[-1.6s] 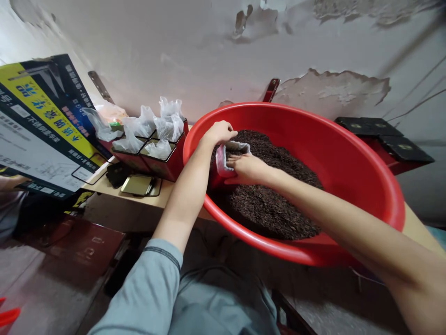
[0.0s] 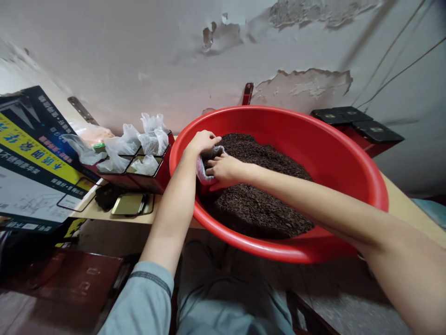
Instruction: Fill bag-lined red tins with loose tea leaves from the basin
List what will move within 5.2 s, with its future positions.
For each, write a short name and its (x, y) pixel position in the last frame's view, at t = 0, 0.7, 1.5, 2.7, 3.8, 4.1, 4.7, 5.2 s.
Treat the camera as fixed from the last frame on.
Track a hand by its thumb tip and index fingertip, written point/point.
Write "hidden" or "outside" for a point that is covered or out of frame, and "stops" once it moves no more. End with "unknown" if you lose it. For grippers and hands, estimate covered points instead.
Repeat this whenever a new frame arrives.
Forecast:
handful of loose tea leaves: hidden hidden hidden hidden (239, 154) (231, 132) (225, 140) (220, 146)
right hand: (209, 189)/(207, 175) (212, 191)/(210, 176) (234, 177)/(238, 169) (211, 144)/(209, 136) (231, 155)/(232, 154) (224, 115)/(223, 122) unknown

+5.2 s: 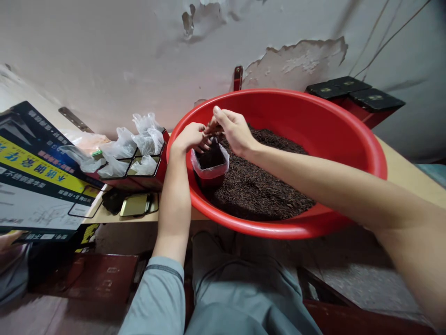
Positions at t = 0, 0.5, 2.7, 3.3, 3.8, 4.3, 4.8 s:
handful of loose tea leaves: (213, 138) hidden (239, 172) (242, 163) (231, 141) (211, 139) hidden
left hand: (211, 137)/(213, 139) (202, 151)/(210, 146) (205, 154)/(210, 152) (204, 152)/(213, 153) (203, 152)/(212, 151) (193, 143)/(202, 141) (194, 142)/(203, 141)
right hand: (211, 105)/(210, 124) (239, 197)/(229, 170) (241, 175)/(232, 175) (246, 169)/(238, 167) (229, 150)/(222, 144) (201, 137)/(197, 127) (211, 130)/(203, 128)

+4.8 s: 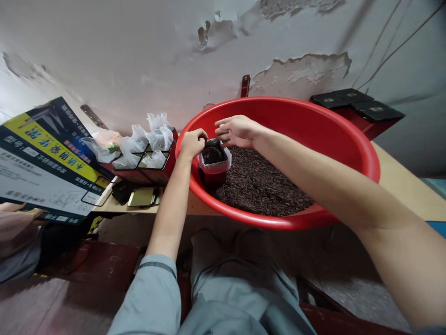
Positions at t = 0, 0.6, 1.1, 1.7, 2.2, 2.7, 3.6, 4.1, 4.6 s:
handful of loose tea leaves: hidden hidden (240, 153) (210, 129) hidden hidden (233, 132) (213, 143) hidden
left hand: (201, 140)/(210, 140) (218, 146)/(214, 152) (214, 132)/(216, 136) (195, 122)/(200, 128) (197, 123)/(202, 130) (201, 125)/(206, 133) stops
right hand: (218, 130)/(211, 128) (231, 168)/(240, 161) (235, 151)/(239, 151) (203, 129)/(202, 130) (219, 133)/(209, 130) (255, 160)/(267, 148) (226, 138)/(224, 131) (217, 145)/(204, 147) (211, 153)/(204, 156)

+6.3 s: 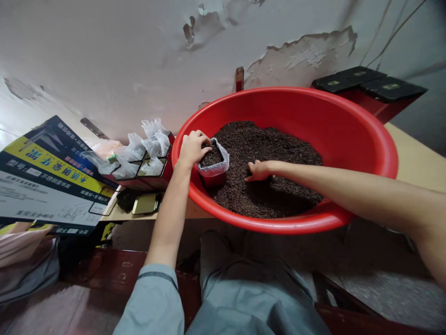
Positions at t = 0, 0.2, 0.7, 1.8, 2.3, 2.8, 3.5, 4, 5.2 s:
handful of loose tea leaves: (251, 172) (248, 171) (245, 162) (202, 144) hidden hidden (240, 150) (203, 134) hidden
left hand: (210, 147)/(210, 145) (210, 141)/(206, 139) (210, 146)/(214, 145) (181, 130)/(188, 135) (204, 136)/(203, 136) (216, 156)/(209, 138) (210, 152)/(208, 141) unknown
right hand: (244, 180)/(248, 166) (247, 181)/(246, 170) (241, 170)/(245, 166) (195, 146)/(198, 145) (221, 129)/(219, 123) (231, 175)/(241, 168) (234, 153)/(238, 152) (192, 130)/(197, 138) unknown

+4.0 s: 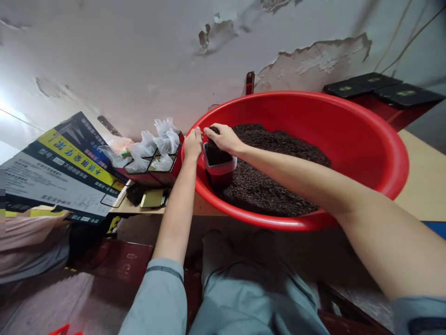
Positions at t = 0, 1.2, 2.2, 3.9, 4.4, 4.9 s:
handful of loose tea leaves: (213, 133) hidden hidden hidden (257, 164) (226, 134)

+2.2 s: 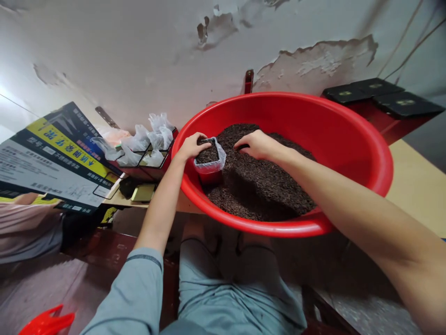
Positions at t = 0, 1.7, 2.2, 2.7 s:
handful of loose tea leaves: hidden hidden (248, 165) (216, 134)
right hand: (240, 151)/(232, 148) (221, 157)/(219, 139) (249, 173)/(247, 169) (213, 138)/(206, 135)

